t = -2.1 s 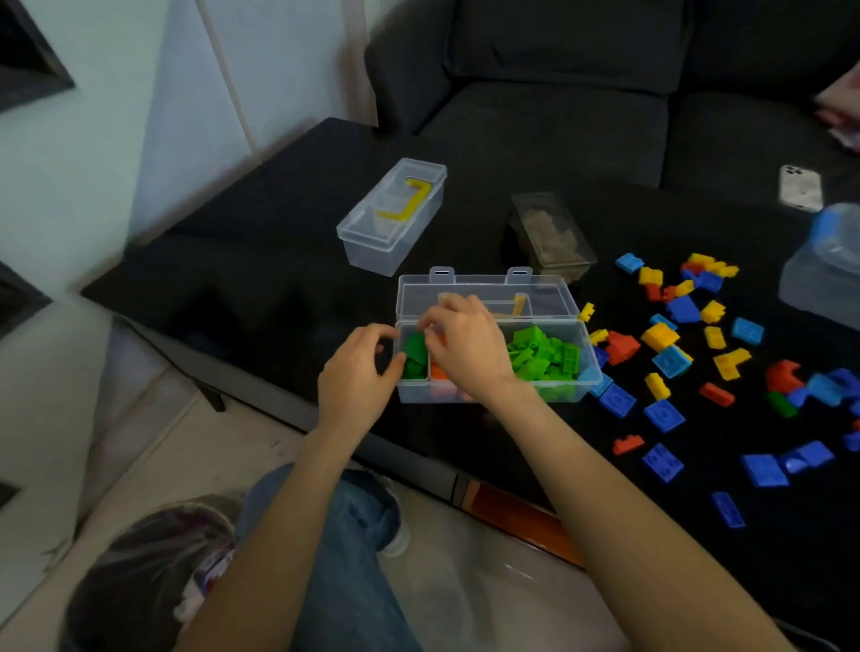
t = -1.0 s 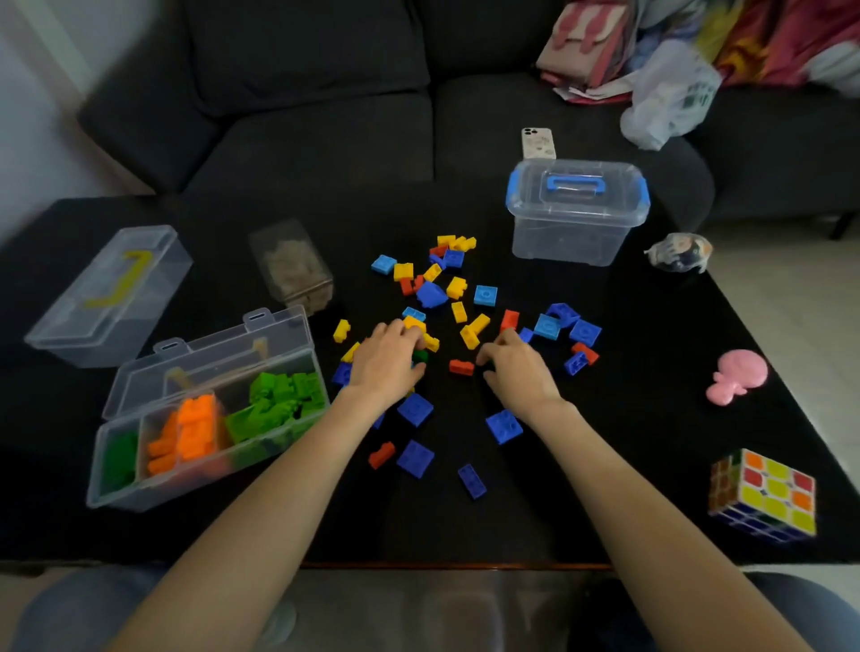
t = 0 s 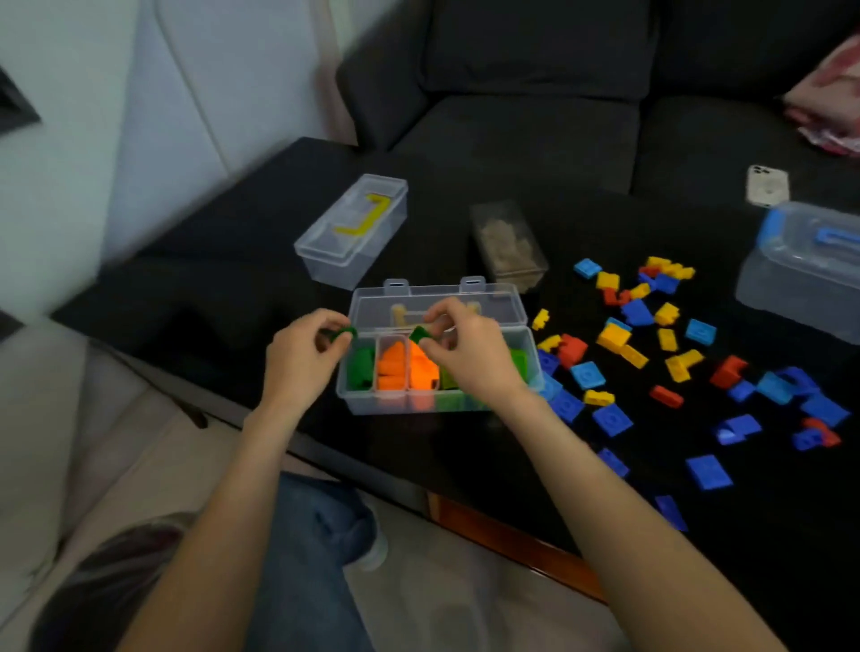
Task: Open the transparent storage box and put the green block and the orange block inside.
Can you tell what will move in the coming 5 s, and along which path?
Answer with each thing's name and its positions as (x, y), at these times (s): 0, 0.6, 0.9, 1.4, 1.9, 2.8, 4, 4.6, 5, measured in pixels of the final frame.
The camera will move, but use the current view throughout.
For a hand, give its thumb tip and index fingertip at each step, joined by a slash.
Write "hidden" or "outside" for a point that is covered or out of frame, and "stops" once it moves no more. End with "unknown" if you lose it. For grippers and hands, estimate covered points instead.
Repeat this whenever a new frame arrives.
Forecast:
dark green block: (341, 333) (357, 351) hidden hidden hidden hidden hidden hidden hidden
dark green block: (419, 335) (364, 369) hidden hidden hidden hidden hidden hidden hidden
left hand: (347, 338)/(349, 324) (344, 354)/(363, 335) (354, 357)/(361, 331) (358, 364)/(360, 330) (418, 326)/(428, 302) (651, 403)/(636, 360) (471, 249)/(477, 229) (351, 256)/(344, 225) (412, 308)/(421, 308)
right hand: (423, 342)/(426, 323) (367, 378)/(364, 365) (368, 384)/(369, 383) (367, 381)/(376, 366) (459, 368)/(454, 354) (695, 391)/(708, 362) (535, 255)/(523, 254) (421, 278)/(421, 282) (438, 315)/(432, 313)

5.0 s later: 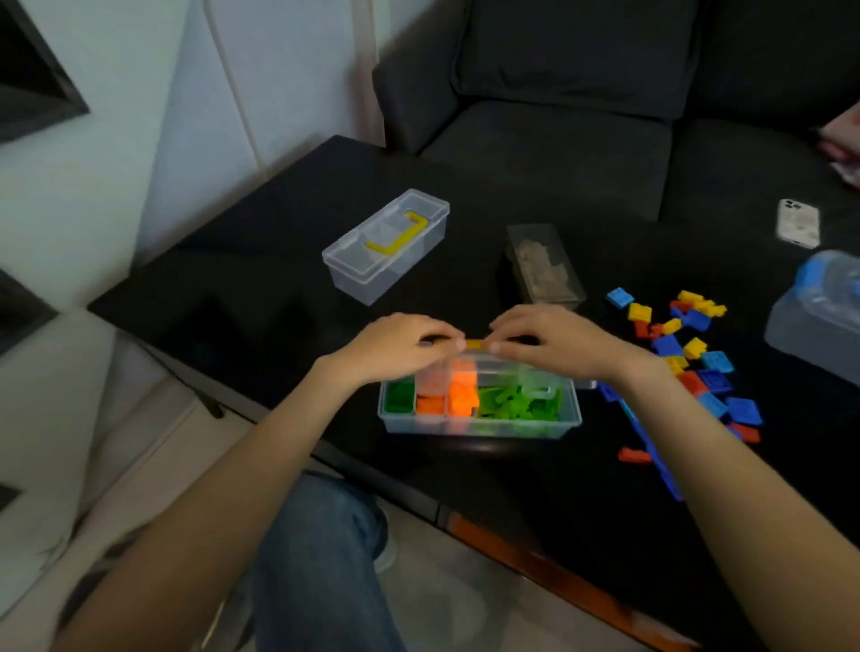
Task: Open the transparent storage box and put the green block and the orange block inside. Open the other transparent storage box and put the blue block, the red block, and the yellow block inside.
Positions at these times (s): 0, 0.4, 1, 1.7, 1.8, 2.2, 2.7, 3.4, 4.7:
clear storage box with orange handle: (478, 395) (478, 397) (465, 349) (485, 260) stops
clear storage box with yellow handle: (387, 243) (387, 243) (387, 243) (382, 255) (374, 275) (368, 388) (481, 427) (515, 414) (458, 395)
left hand: (462, 340)/(467, 336) (446, 426)/(462, 364) (416, 347)/(450, 314) (382, 309)/(373, 282) (371, 340)/(361, 312) (344, 465)/(330, 370) (473, 462)/(473, 419) (450, 419)/(463, 390) (476, 446)/(477, 393)
right hand: (488, 348)/(478, 343) (508, 431)/(496, 361) (477, 400)/(492, 336) (431, 302)/(435, 268) (421, 322)/(416, 281) (409, 390)/(390, 336) (477, 447)/(511, 386) (539, 460)/(528, 404) (527, 357)/(542, 320)

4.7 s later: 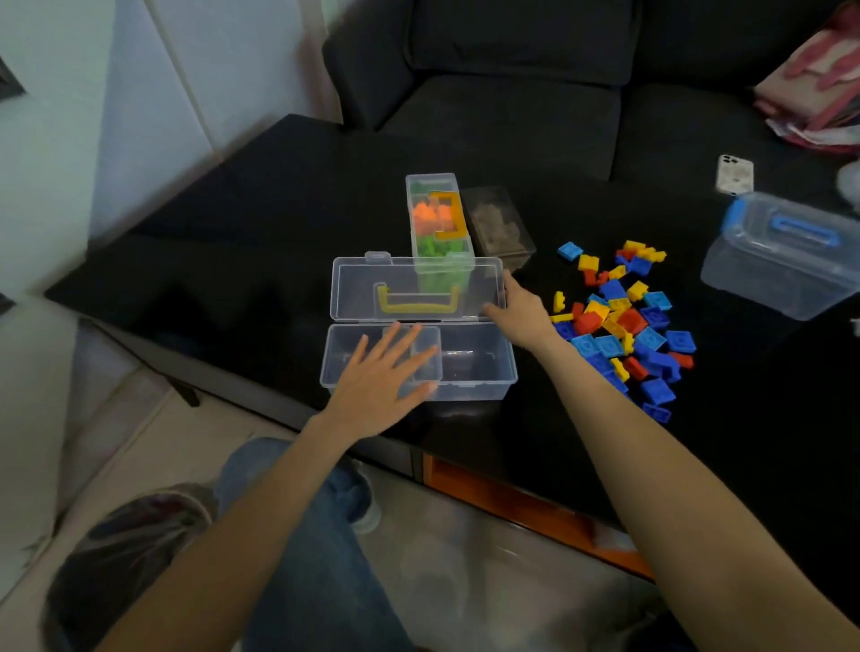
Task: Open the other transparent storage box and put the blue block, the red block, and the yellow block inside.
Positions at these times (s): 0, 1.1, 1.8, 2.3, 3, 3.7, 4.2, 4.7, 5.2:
bunch of light blue blocks: hidden (584, 346) (605, 342) (602, 328) (409, 331) (423, 358) stops
bunch of light blue blocks: hidden (649, 334) (660, 289) (673, 297) (448, 341) (432, 352) stops
light blue square block: (570, 251) (570, 251) (570, 251) (570, 251) (570, 251) (570, 251) (570, 251) (572, 260) (604, 295)
small light blue block: hidden hidden hidden hidden hidden hidden hidden (609, 312) (675, 307)
left hand: (434, 383)/(435, 341) (595, 351)/(600, 327) (621, 347)/(619, 324) (621, 337)/(622, 321) (427, 341)/(425, 322) (434, 324)/(445, 307) (576, 275)/(589, 258) (567, 266)/(578, 249) (606, 310)/(618, 286)
right hand: (481, 306)/(494, 272) (636, 339)/(652, 319) (649, 289)/(657, 277) (668, 299)/(663, 285) (438, 350)/(437, 351) (449, 334)/(444, 321) (636, 301)/(622, 293) (611, 311)/(599, 295) (665, 310)/(676, 296)

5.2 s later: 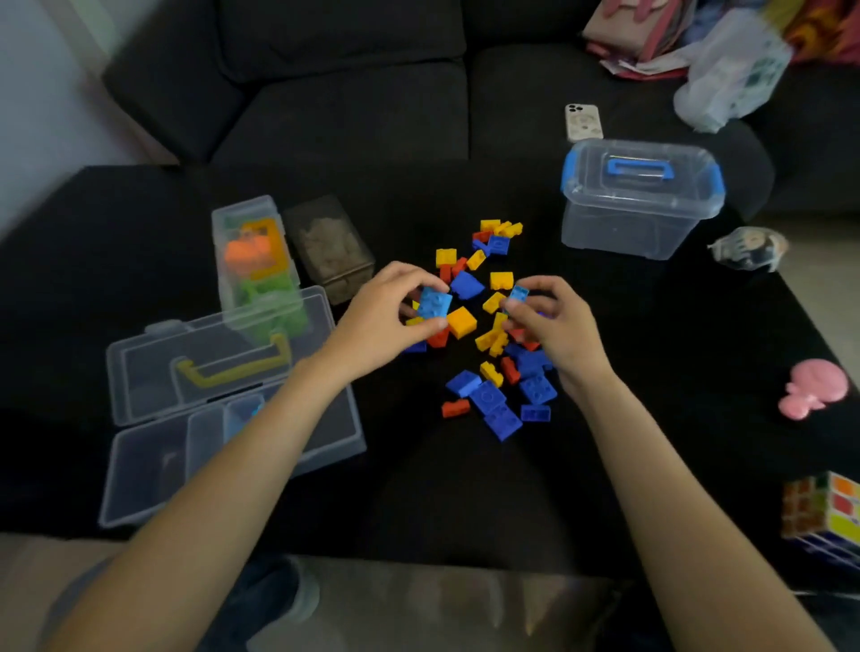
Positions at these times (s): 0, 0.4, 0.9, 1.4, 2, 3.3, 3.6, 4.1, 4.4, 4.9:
light blue square block: (434, 304) (209, 431) (231, 412) (232, 420) (232, 411) (229, 433) (224, 432) hidden hidden hidden
small light blue block: (517, 294) (294, 413) (249, 426) (255, 442) hidden hidden hidden hidden hidden hidden
bunch of dark blue blocks: hidden hidden hidden hidden hidden hidden (450, 416) (474, 386) (477, 385) (485, 391)
bunch of dark blue blocks: hidden hidden hidden hidden hidden hidden (504, 400) (530, 371) (545, 367) (593, 368)
left hand: (442, 321)/(447, 289) (229, 443)/(205, 416) (231, 411)/(241, 379) (237, 413)/(241, 391) (242, 421)/(224, 386) (227, 434)/(234, 413) (245, 410)/(252, 381) (472, 369)/(464, 349) (455, 354)/(462, 340) (504, 416)/(487, 351)
right hand: (506, 301)/(516, 280) (294, 435)/(290, 391) (242, 446)/(247, 400) (241, 451)/(235, 429) (241, 412)/(243, 380) (224, 456)/(244, 433) (295, 430)/(297, 412) (494, 424)/(508, 365) (538, 377)/(546, 333) (585, 374)/(591, 349)

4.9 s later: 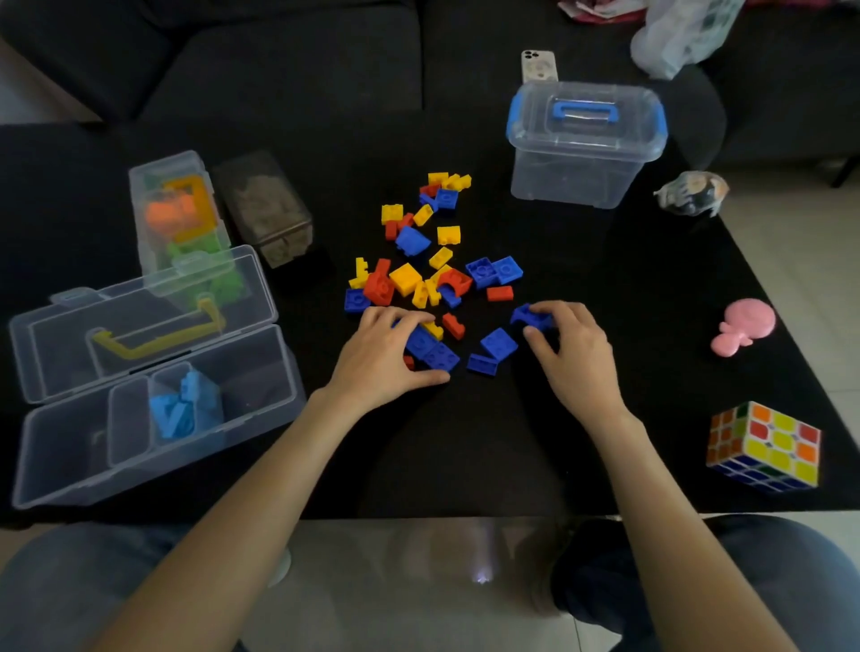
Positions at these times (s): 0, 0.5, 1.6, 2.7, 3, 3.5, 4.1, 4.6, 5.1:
bunch of dark blue blocks: (427, 347) (440, 349) (425, 335) (448, 343) (449, 345) (447, 338) (432, 328) (240, 366) (108, 386)
bunch of dark blue blocks: (532, 317) (503, 334) (552, 343) (475, 364) (481, 365) (479, 352) (487, 349) (335, 338) (186, 349)
narrow red block: (408, 360) hidden hidden hidden hidden hidden hidden hidden (388, 367)
left hand: (449, 371)/(432, 307) (462, 368)/(441, 326) (422, 346)/(442, 309) (452, 358)/(456, 324) (452, 361)/(464, 328) (452, 356)/(458, 321) (438, 338)/(442, 298) (261, 377)/(245, 335) (139, 397)/(119, 356)
right hand: (527, 325)/(533, 299) (495, 356)/(493, 299) (545, 347)/(546, 304) (463, 376)/(476, 337) (476, 371)/(487, 335) (472, 361)/(478, 322) (475, 356)/(480, 319) (316, 348)/(324, 306) (167, 366)/(183, 330)

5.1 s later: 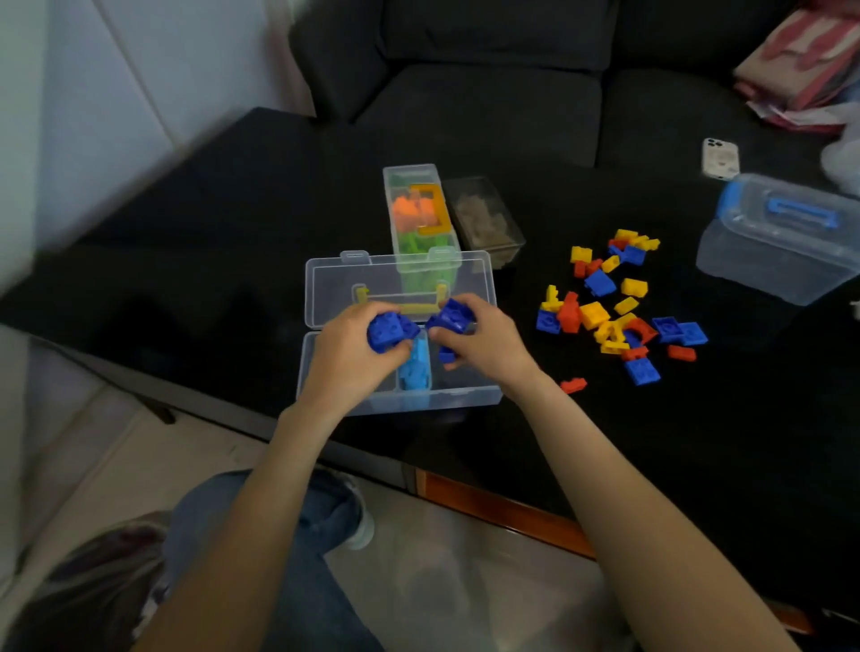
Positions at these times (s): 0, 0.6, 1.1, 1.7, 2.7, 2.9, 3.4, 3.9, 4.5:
bunch of dark blue blocks: (390, 331) (469, 353) (460, 357) (449, 362) stops
bunch of dark blue blocks: (451, 320) (482, 364) (486, 366) (491, 367) (491, 367) (491, 367) (491, 367) (491, 367) hidden
handful of dark blue blocks: hidden hidden (639, 367) (645, 337) (623, 260) (593, 279) (560, 321) (567, 298) (464, 342)
handful of dark blue blocks: (680, 331) (680, 331) (680, 331) (667, 326) (637, 260) (658, 283) (692, 345) (673, 320) (481, 346)
left hand: (409, 346)/(402, 310) (480, 360)/(480, 328) (586, 301)/(595, 287) (650, 341)/(645, 319) (613, 274)/(620, 258) (583, 291)/(587, 274) (554, 343)/(557, 308) (564, 310)/(565, 278) (469, 366)/(482, 326)
right hand: (431, 329)/(441, 305) (481, 338)/(480, 316) (615, 367)/(641, 338) (650, 335)/(655, 306) (631, 271)/(620, 250) (648, 293)/(643, 268) (680, 353)/(682, 326) (657, 323)/(668, 294) (464, 359)/(472, 326)

